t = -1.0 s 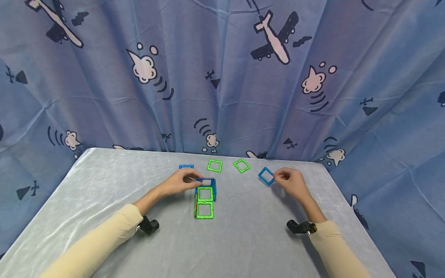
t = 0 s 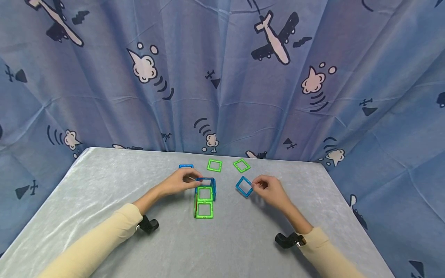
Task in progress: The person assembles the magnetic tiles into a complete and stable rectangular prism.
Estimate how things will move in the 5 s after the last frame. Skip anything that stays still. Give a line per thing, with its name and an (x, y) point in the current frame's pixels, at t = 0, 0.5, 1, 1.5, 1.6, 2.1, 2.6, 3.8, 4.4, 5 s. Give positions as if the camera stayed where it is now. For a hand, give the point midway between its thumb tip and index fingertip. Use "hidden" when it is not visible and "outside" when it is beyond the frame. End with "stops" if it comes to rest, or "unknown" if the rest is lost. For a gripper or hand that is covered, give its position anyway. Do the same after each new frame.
blue square magnetic tile: (245, 187) (238, 193) (233, 196) (228, 203) (227, 204) (224, 205) (222, 206) (218, 205) stops
right hand: (260, 185) (253, 190) (248, 194) (243, 201) (242, 202) (239, 204) (238, 205) (229, 208) (225, 209) (222, 208)

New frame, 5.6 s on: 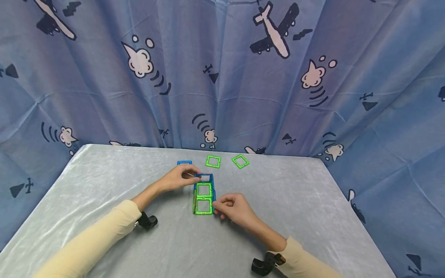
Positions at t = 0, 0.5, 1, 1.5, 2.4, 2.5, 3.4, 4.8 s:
blue square magnetic tile: (214, 202) (214, 201) (214, 201) (217, 198) (221, 190) stops
left hand: (208, 177) (208, 177) (208, 176) (204, 176) (199, 187) (198, 189) (198, 197) (202, 189)
right hand: (221, 205) (221, 206) (221, 207) (225, 202) (235, 189) (235, 188) (234, 185) (248, 173)

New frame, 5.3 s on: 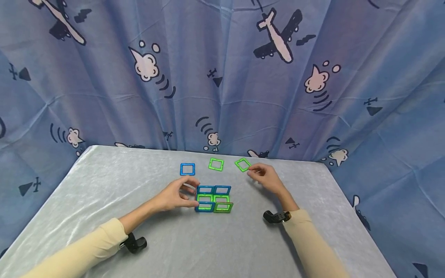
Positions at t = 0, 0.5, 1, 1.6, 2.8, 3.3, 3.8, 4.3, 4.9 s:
green square magnetic tile: (243, 164) (243, 164) (243, 164) (242, 164) (245, 166) (247, 168) (247, 169) (247, 173) (246, 178)

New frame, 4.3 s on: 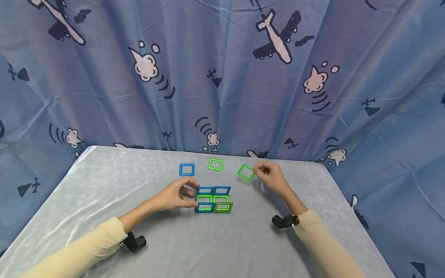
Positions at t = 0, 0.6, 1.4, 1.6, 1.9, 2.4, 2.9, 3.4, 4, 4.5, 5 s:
green square magnetic tile: (246, 173) (245, 178) (242, 185) (241, 188) (240, 191) (238, 194) (237, 196) (236, 197) (234, 197) stops
right hand: (261, 169) (260, 174) (257, 180) (256, 183) (254, 187) (253, 192) (250, 194) (249, 196) (245, 198) (243, 198) (242, 199)

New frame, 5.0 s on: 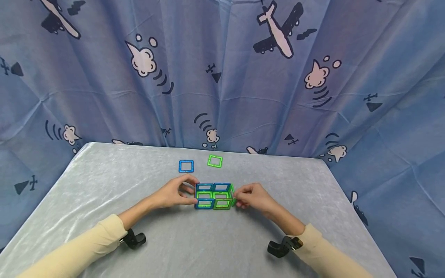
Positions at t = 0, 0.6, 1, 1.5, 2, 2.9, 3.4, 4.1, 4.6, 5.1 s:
blue square magnetic tile: (221, 187) (221, 187) (221, 187) (221, 187) (222, 187) (230, 183) stops
blue and green magnetic tile box: (213, 196) (213, 196) (214, 196) (214, 195) (214, 196) (222, 191) stops
left hand: (205, 191) (205, 192) (206, 192) (205, 192) (206, 191) (212, 184) (192, 167) (193, 172) stops

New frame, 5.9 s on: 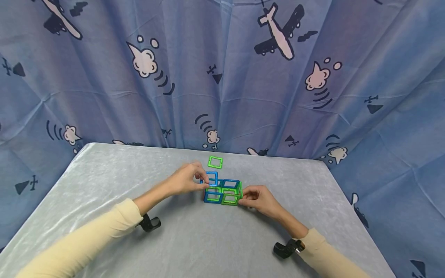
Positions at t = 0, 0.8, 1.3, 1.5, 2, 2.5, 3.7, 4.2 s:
green square magnetic tile: (216, 162) (216, 162) (216, 162) (216, 162) (216, 162) (216, 162) (213, 162) (207, 157)
left hand: (215, 186) (221, 192) (222, 192) (222, 187) (217, 169) (219, 165) (220, 167) (214, 162)

